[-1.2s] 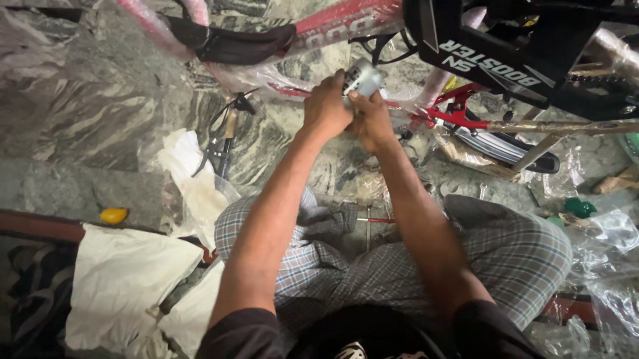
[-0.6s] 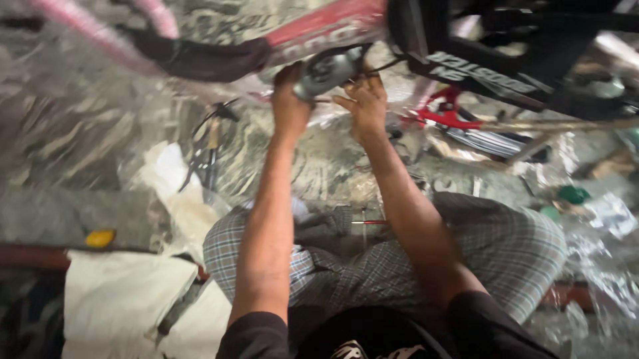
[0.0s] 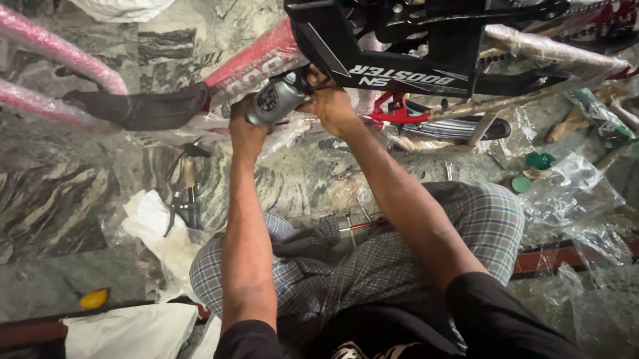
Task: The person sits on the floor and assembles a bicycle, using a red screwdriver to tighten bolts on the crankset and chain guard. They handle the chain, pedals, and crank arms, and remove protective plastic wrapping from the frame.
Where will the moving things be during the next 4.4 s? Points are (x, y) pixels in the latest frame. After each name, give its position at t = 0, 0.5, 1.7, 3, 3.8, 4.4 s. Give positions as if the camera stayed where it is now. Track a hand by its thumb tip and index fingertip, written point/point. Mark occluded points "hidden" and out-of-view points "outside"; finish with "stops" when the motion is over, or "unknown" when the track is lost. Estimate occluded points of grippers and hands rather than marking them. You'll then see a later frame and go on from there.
silver water bottle: (277, 100) (277, 100) (301, 91) (338, 94) stops
red bicycle frame with black chain guard: (324, 58) (324, 58) (324, 58) (379, 68) outside outside
left hand: (271, 126)/(257, 96) (266, 116)/(253, 93) (265, 97)/(266, 88) (573, 93)/(563, 86) outside/(597, 31) (534, 38)/(506, 31)
right hand: (315, 83)/(310, 73) (306, 88)/(303, 72) (336, 107)/(337, 93) (527, 96)/(531, 86) (607, 54)/(620, 33) (530, 65)/(531, 53)

